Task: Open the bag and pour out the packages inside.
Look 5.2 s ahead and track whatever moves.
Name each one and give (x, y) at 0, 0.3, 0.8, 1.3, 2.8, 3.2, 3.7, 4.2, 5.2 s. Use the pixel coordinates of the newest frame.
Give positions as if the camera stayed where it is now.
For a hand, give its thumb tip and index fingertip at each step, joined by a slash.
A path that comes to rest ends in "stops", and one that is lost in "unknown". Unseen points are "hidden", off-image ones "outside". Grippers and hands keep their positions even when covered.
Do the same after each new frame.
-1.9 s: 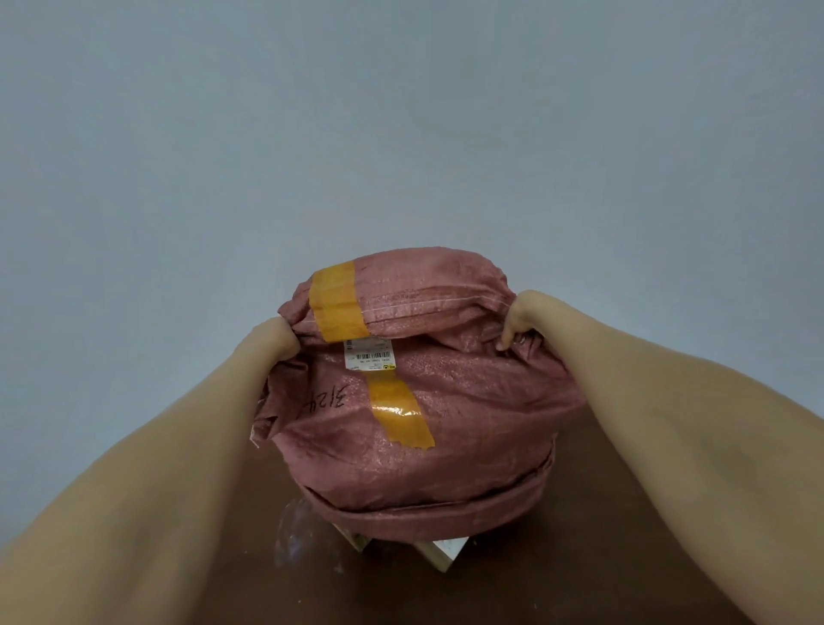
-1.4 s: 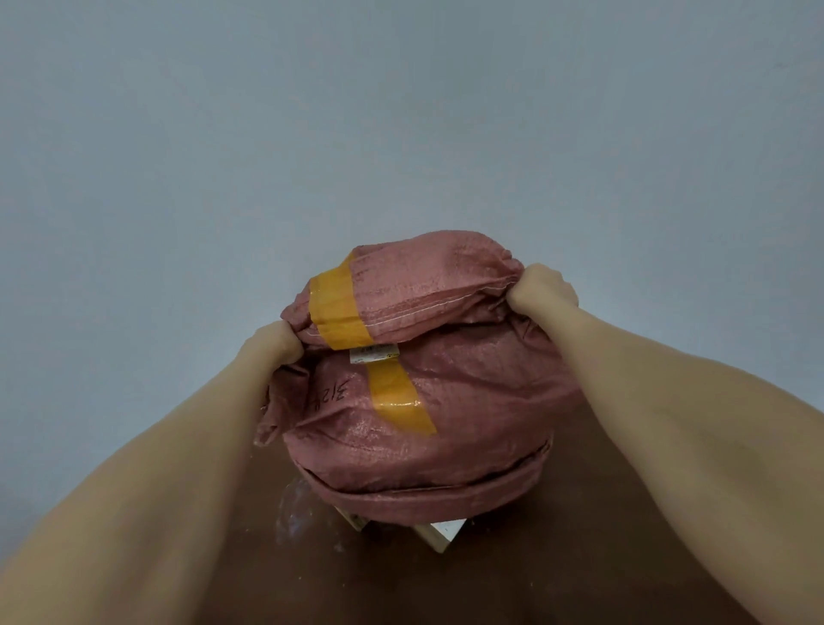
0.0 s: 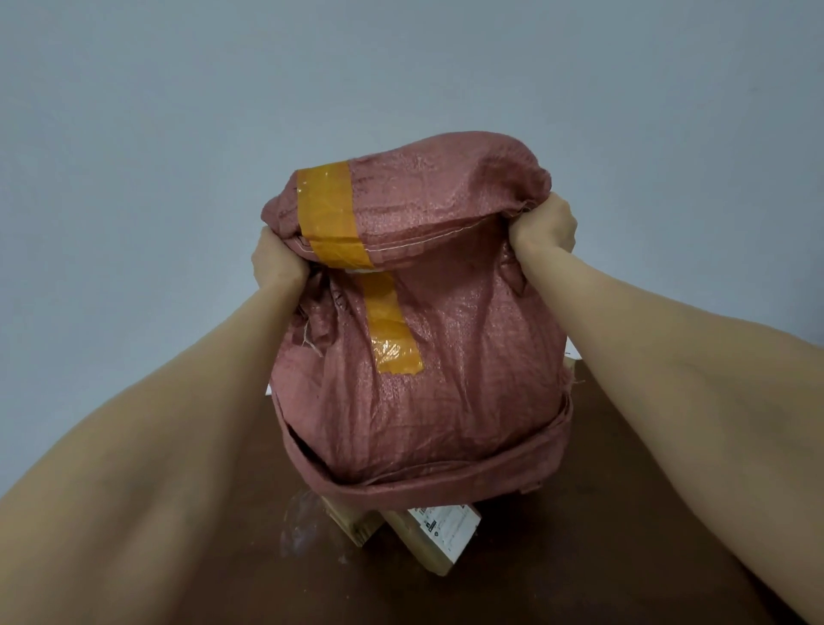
red woven sack with yellow tape: (418, 322) (422, 356) (416, 373) (416, 385) (412, 353) (413, 351) (413, 374) (408, 369) (404, 334)
left hand: (295, 240)/(288, 239) (311, 286)/(299, 275) (360, 375)/(344, 346) (356, 364)/(338, 348) (303, 286)/(295, 284) (307, 293)/(298, 289) (344, 365)/(340, 345) (318, 350)/(312, 333) (294, 278)/(285, 271)
right hand: (527, 207)/(524, 209) (507, 257)/(516, 260) (482, 323)/(487, 315) (458, 374)/(473, 349) (489, 254)/(490, 252) (492, 253)/(489, 256) (460, 315)/(476, 300) (466, 296)/(473, 291) (493, 232)/(487, 229)

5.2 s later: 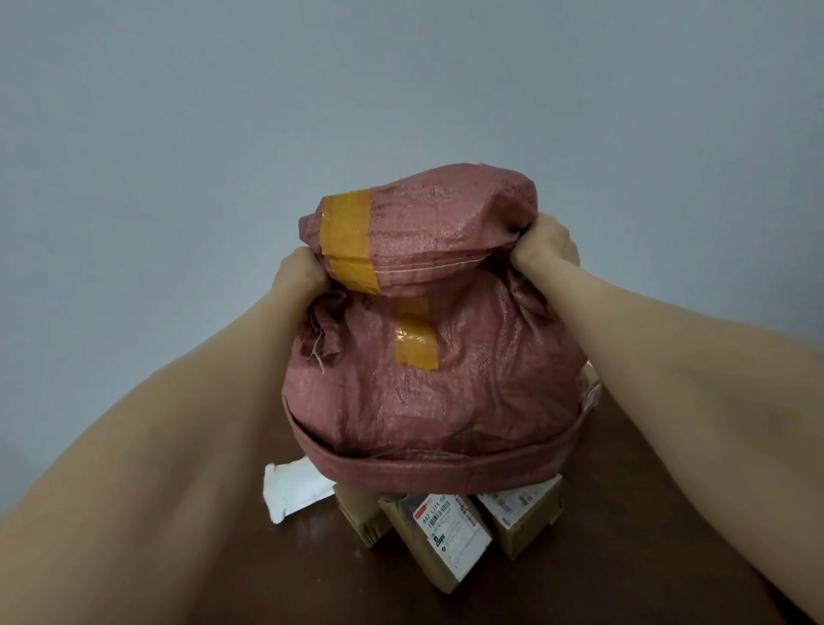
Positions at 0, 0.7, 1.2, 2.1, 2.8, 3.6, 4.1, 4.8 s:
red woven sack with yellow tape: (431, 335) (428, 365) (434, 363) (433, 349) (435, 339) (438, 374) (438, 380) (442, 358)
left hand: (327, 273)/(318, 266) (354, 312)/(339, 313) (348, 303)/(338, 295) (324, 288)/(316, 279) (320, 273)/(313, 270) (327, 319)/(327, 319) (369, 380)/(359, 343) (343, 329)/(331, 317)
right hand: (529, 236)/(522, 233) (482, 311)/(497, 294) (469, 308)/(484, 273) (531, 250)/(529, 251) (532, 230)/(527, 234) (503, 365)/(541, 317) (538, 340)/(538, 319) (550, 261)/(559, 260)

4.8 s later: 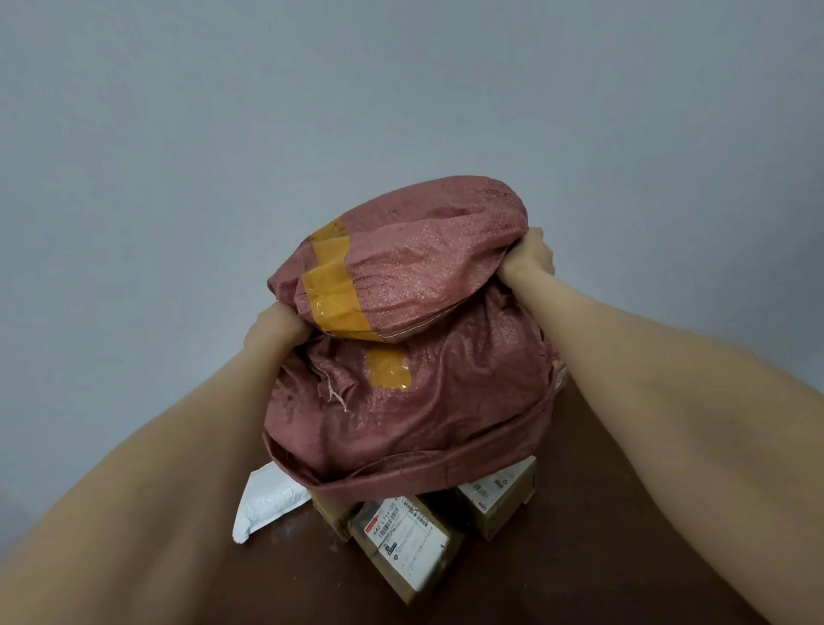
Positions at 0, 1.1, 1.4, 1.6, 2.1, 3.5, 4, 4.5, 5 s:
red woven sack with yellow tape: (412, 345) (405, 324) (402, 343) (403, 354) (403, 350) (414, 355) (418, 364) (406, 354) (400, 371)
left hand: (308, 319)/(294, 308) (297, 287)/(287, 287) (311, 315)/(296, 293) (327, 335)/(321, 324) (308, 316)/(298, 306) (350, 335)/(345, 310) (357, 347)/(350, 319) (303, 301)/(248, 263) (354, 374)/(332, 321)
right hand: (517, 243)/(526, 242) (520, 204)/(516, 214) (456, 278)/(494, 253) (463, 321)/(472, 292) (485, 257)/(489, 255) (489, 284)/(499, 276) (480, 318)/(478, 308) (492, 233)/(530, 188) (443, 346)/(463, 260)

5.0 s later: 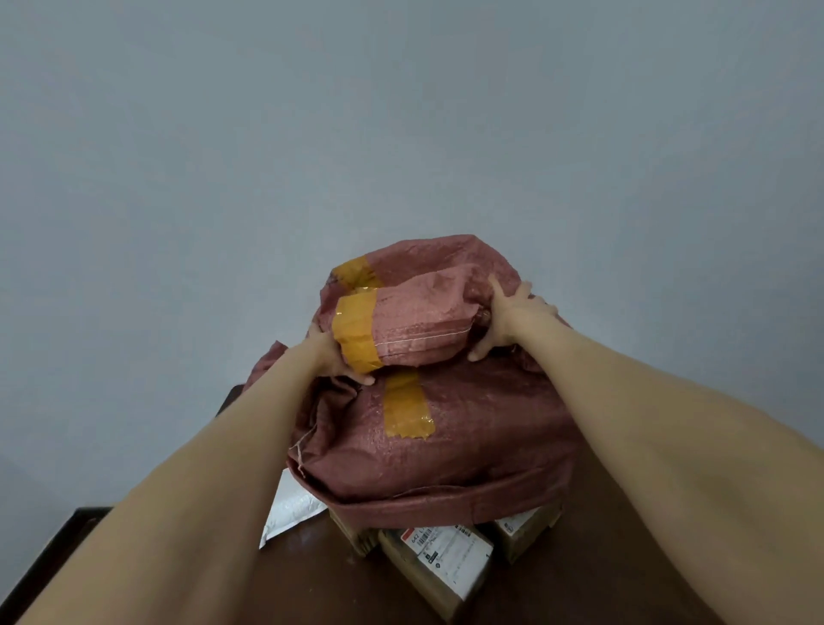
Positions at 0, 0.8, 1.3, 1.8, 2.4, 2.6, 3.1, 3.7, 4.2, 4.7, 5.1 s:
red woven sack with yellow tape: (425, 387) (428, 392) (427, 369) (430, 362) (436, 402) (437, 405) (437, 404) (428, 394) (426, 359) (426, 347) (428, 359)
left hand: (377, 388)/(356, 331) (336, 341)/(323, 336) (332, 305)/(319, 301) (330, 290)/(318, 287) (366, 357)/(354, 334) (395, 391)/(379, 359) (356, 371)/(343, 361) (341, 327)/(330, 314) (324, 281)/(310, 279) (321, 267)/(308, 261) (340, 283)/(329, 272)
right hand: (471, 362)/(493, 273) (514, 323)/(518, 303) (518, 276)/(529, 263) (527, 266)/(539, 249) (498, 367)/(536, 316) (511, 369)/(531, 318) (512, 314)/(529, 298) (497, 291)/(516, 270) (518, 245)/(538, 227) (505, 218)/(528, 200) (491, 238)/(511, 227)

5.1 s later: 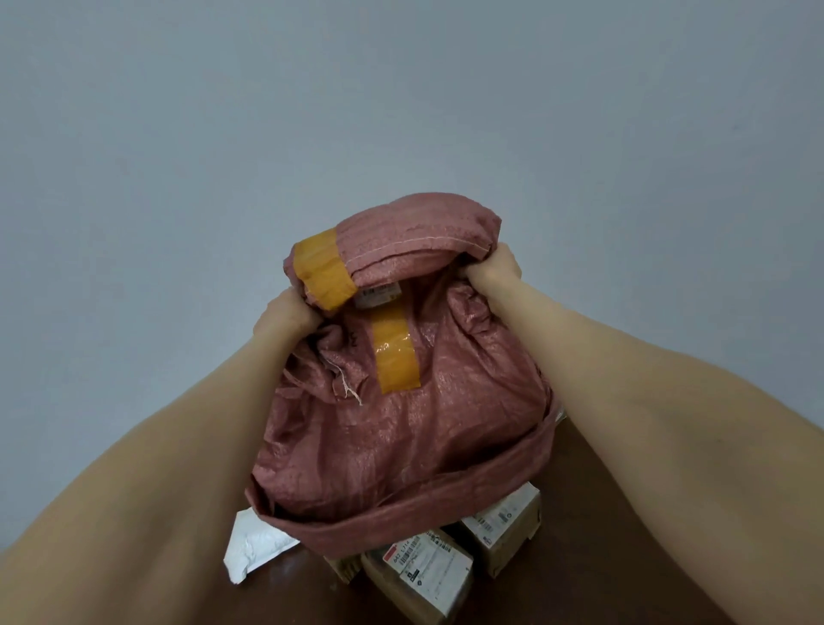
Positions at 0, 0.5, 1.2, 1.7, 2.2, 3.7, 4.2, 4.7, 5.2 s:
red woven sack with yellow tape: (403, 378) (395, 415) (406, 413) (400, 385) (403, 363) (412, 387) (411, 396) (405, 377) (402, 380)
left hand: (319, 309)/(309, 299) (337, 348)/(300, 332) (328, 413)/(318, 395) (316, 335)/(300, 321) (303, 305)/(295, 299) (347, 357)/(316, 295) (327, 360)/(288, 327) (284, 286)/(286, 282) (276, 273)/(277, 284)
right hand: (454, 264)/(473, 254) (451, 391)/(469, 308) (474, 309)/(488, 295) (474, 290)/(494, 278) (480, 262)/(502, 249) (508, 270)/(518, 267) (476, 301)/(516, 249) (506, 254)/(502, 247) (494, 254)/(502, 253)

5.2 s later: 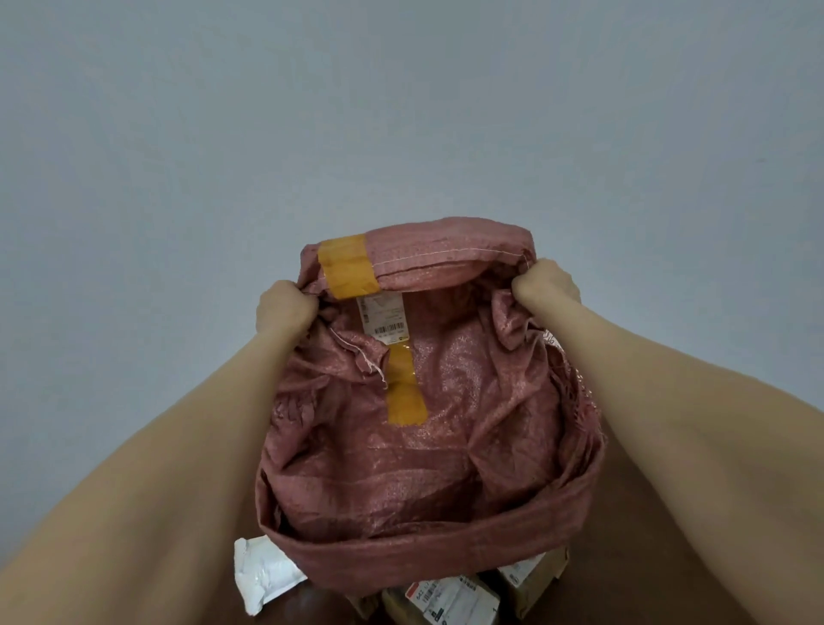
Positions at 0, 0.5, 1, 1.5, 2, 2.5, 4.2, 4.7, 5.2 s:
red woven sack with yellow tape: (429, 406) (428, 412) (431, 399) (434, 423) (433, 440) (434, 432) hidden hidden (464, 428)
left hand: (306, 297)/(306, 307) (316, 297)/(312, 303) (317, 268)/(314, 279) (339, 368)/(330, 358) (351, 415)/(318, 378) (344, 403)/(339, 404) unknown
right hand: (522, 282)/(530, 280) (491, 301)/(503, 304) (518, 253)/(524, 253) (503, 334)/(502, 327) (509, 365)/(509, 362) (523, 336)/(523, 339) unknown

